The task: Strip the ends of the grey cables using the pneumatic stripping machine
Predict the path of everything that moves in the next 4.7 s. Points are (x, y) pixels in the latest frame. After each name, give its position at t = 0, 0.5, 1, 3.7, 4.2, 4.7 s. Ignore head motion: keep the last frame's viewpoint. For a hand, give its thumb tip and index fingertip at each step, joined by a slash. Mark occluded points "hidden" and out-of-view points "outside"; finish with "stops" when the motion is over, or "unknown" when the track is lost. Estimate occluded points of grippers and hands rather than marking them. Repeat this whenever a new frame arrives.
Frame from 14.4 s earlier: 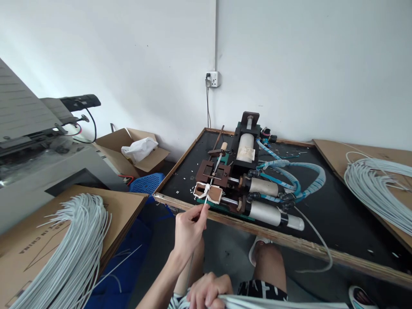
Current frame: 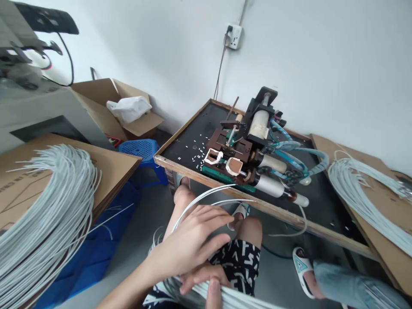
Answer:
bundle of grey cables: hidden (221, 308) (219, 303) hidden hidden (229, 253)
left hand: (232, 238)/(240, 222) (203, 258)/(223, 267) (200, 254)/(217, 259) (212, 176)/(211, 191) (212, 175)/(211, 190) unknown

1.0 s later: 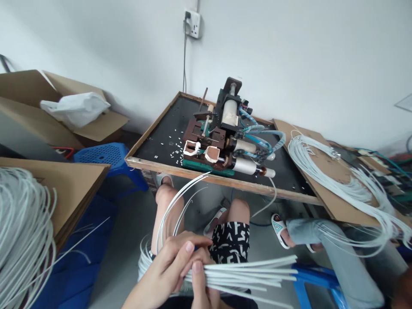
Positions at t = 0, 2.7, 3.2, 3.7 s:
bundle of grey cables: (216, 276) hidden hidden (219, 234)
left hand: (192, 241)/(209, 241) (193, 169)/(195, 183) (193, 168)/(193, 182) unknown

